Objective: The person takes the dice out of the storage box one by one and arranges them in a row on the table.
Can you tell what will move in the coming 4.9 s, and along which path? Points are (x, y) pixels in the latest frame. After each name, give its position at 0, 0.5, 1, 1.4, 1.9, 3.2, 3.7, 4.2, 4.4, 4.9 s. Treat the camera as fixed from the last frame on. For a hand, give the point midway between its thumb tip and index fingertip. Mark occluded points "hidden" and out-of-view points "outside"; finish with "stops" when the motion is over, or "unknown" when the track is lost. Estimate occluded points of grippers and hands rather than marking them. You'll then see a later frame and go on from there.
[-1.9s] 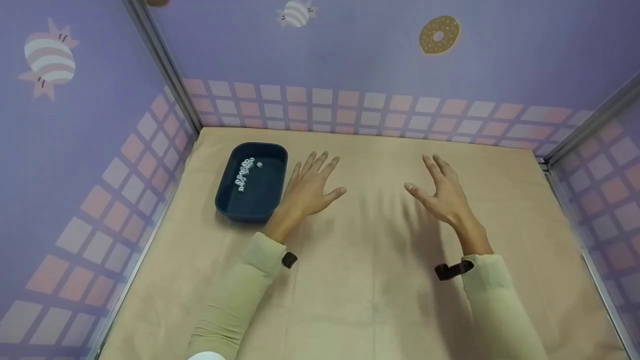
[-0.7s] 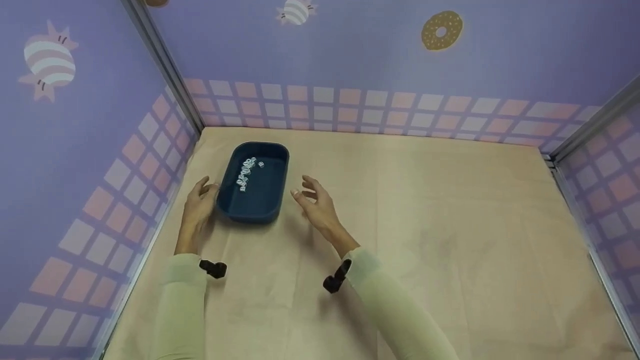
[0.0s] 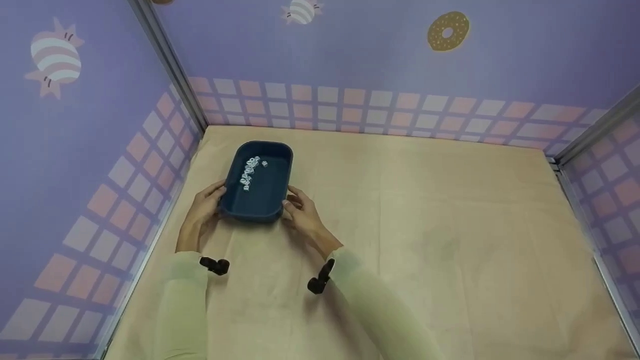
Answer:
dark blue storage box: (256, 181) (279, 177) (321, 186) (333, 190) stops
small white die: (246, 187) (246, 187) (246, 187) (246, 187) (246, 187) (246, 187) hidden hidden hidden (319, 195)
left hand: (224, 179) (245, 177) (285, 186) (300, 189) (299, 188) (303, 175) (301, 179) stops
right hand: (284, 189) (305, 186) (346, 199) (359, 202) (358, 202) (315, 187) (312, 192) stops

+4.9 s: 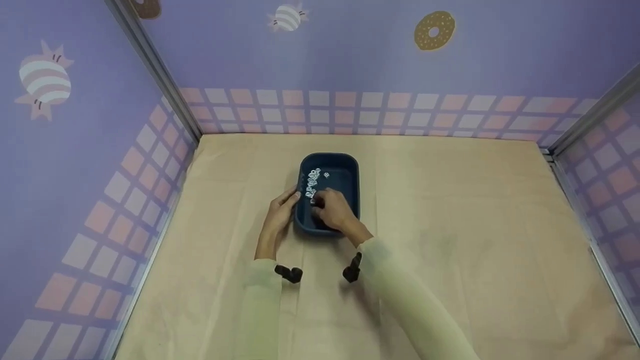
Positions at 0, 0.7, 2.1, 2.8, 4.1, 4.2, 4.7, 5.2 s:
small white die: (312, 203) (313, 203) (309, 209) (341, 195) (380, 213) stops
right hand: (309, 199) (309, 200) (308, 205) (340, 193) (378, 211) stops

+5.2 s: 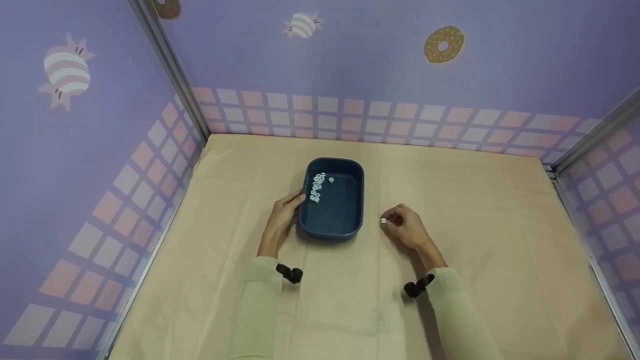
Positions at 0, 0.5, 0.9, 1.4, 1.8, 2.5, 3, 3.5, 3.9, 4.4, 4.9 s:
small white die: hidden hidden hidden hidden hidden (313, 202) (316, 204) (316, 209) (316, 212) (355, 199) (389, 212)
right hand: (380, 217) (379, 204) (349, 182) (316, 183) (311, 192) (310, 197) (313, 199) (313, 204) (313, 207) (351, 197) (383, 210)

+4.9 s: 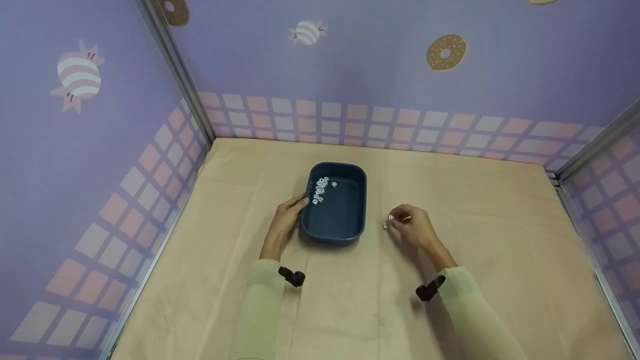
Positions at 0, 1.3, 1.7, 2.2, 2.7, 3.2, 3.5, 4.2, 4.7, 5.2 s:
small white die: (334, 184) (334, 184) (334, 184) (334, 184) (334, 184) (333, 185) (332, 186) (330, 188) (328, 197) (348, 197)
right hand: (385, 215) (383, 224) (382, 224) (384, 221) (372, 193) (331, 175) (326, 175) (324, 185) (324, 196) (344, 194)

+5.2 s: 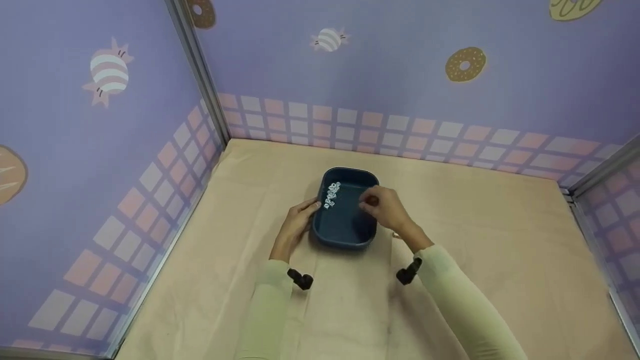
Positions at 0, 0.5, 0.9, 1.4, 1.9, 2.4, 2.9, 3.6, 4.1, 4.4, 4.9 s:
small white die: (361, 203) (405, 219) (408, 236) stops
right hand: (357, 200) (399, 216) (403, 231) (401, 232) (398, 232) (397, 232) (397, 231) (338, 201) (322, 196) (322, 200) (322, 205)

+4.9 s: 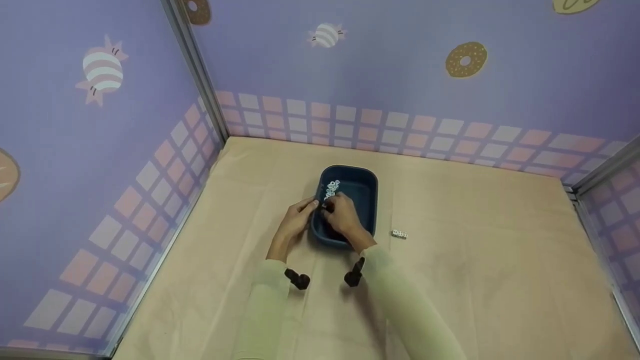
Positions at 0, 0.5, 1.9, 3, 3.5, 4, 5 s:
small white die: (324, 206) (325, 212) (333, 220) (412, 235) stops
right hand: (320, 203) (323, 207) (330, 218) (409, 232) (405, 234) stops

